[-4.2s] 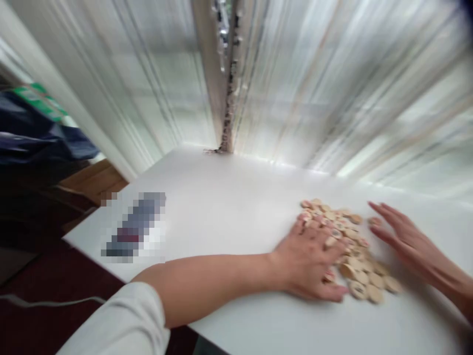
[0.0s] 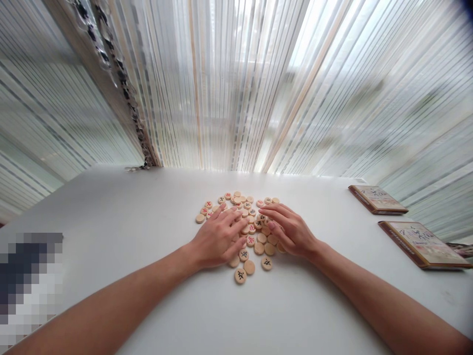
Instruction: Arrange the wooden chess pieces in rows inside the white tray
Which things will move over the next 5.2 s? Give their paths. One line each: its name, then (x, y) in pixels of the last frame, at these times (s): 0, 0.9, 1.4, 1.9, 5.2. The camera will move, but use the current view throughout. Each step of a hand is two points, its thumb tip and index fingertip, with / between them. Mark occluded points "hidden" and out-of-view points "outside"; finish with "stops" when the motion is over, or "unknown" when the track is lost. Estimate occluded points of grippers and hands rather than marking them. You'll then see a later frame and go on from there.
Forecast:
left hand: (244, 239)/(250, 221) (241, 228)/(246, 220) (234, 222)/(230, 203) (229, 217)/(226, 199) unknown
right hand: (267, 224)/(255, 214) (270, 217)/(259, 215) (258, 234)/(248, 213) (263, 222)/(259, 202) (273, 215)/(268, 203)

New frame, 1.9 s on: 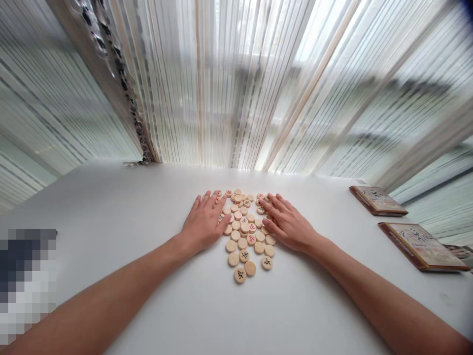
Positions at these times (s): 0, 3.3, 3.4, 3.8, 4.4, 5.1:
pile of round wooden chess pieces: (242, 227) (238, 226) (238, 223) (242, 223) (243, 223) (245, 216)
right hand: (263, 220)/(259, 200) (273, 214)/(268, 202) (272, 214)/(269, 199) (260, 226)/(260, 200) (249, 233)/(245, 211) (259, 231)/(260, 205)

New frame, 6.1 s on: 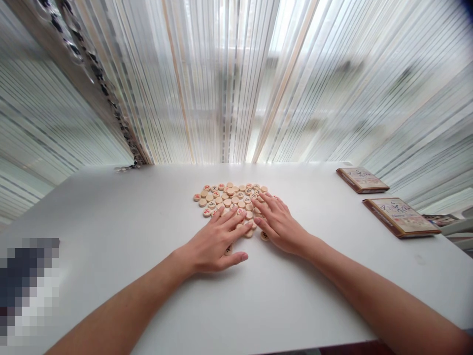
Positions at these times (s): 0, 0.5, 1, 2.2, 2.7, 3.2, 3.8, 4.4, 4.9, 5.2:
left hand: (247, 257)/(254, 225) (228, 219)/(236, 205) (219, 207)/(218, 195) (220, 210)/(222, 200) (220, 211)/(222, 200) (221, 212)/(222, 201) (210, 203)/(206, 189) (244, 260)/(234, 220) (237, 235)/(225, 201) (238, 238)/(224, 198)
right hand: (255, 218)/(251, 201) (244, 250)/(235, 223) (242, 207)/(238, 194) (241, 208)/(237, 206) (241, 210)/(236, 206) (242, 208)/(238, 205) (254, 201)/(253, 183) (244, 257)/(242, 217) (244, 236)/(250, 199) (245, 239)/(248, 197)

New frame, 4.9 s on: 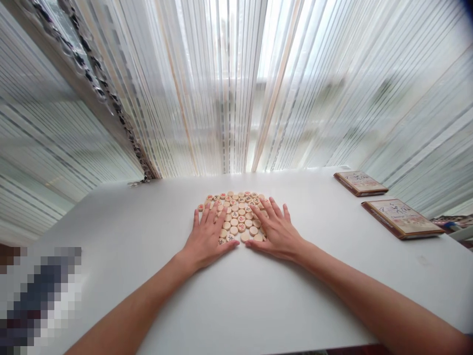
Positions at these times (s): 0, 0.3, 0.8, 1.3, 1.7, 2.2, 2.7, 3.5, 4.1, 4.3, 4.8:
pile of round wooden chess pieces: (238, 215) (236, 215) (237, 214) (235, 211) (236, 206) stops
left hand: (239, 242)/(227, 210) (240, 244)/(226, 207) (240, 245)/(228, 206) (240, 237)/(227, 205) (240, 229)/(228, 201) stops
right hand: (246, 243)/(250, 207) (247, 246)/(248, 205) (246, 244)/(246, 204) (241, 238)/(242, 203) (240, 232)/(243, 200) (239, 228)/(243, 198) (238, 226)/(242, 196) (241, 230)/(244, 198) stops

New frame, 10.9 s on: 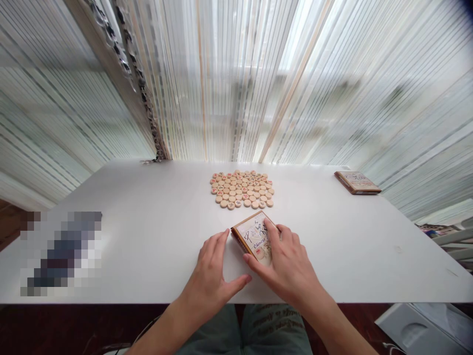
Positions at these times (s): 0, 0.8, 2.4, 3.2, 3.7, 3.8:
printed cardboard box lid: (259, 240) (328, 230) (391, 216) (389, 219) stops
left hand: (243, 272)/(231, 231) (244, 264)/(237, 223) (232, 261)/(228, 224) (222, 183)/(221, 181) (222, 192)/(223, 198) (222, 192)/(224, 199)
right hand: (249, 252)/(264, 220) (350, 231)/(332, 225) (383, 210)/(405, 200) (274, 167)/(273, 167) (275, 176)/(271, 183) (274, 177)/(271, 184)

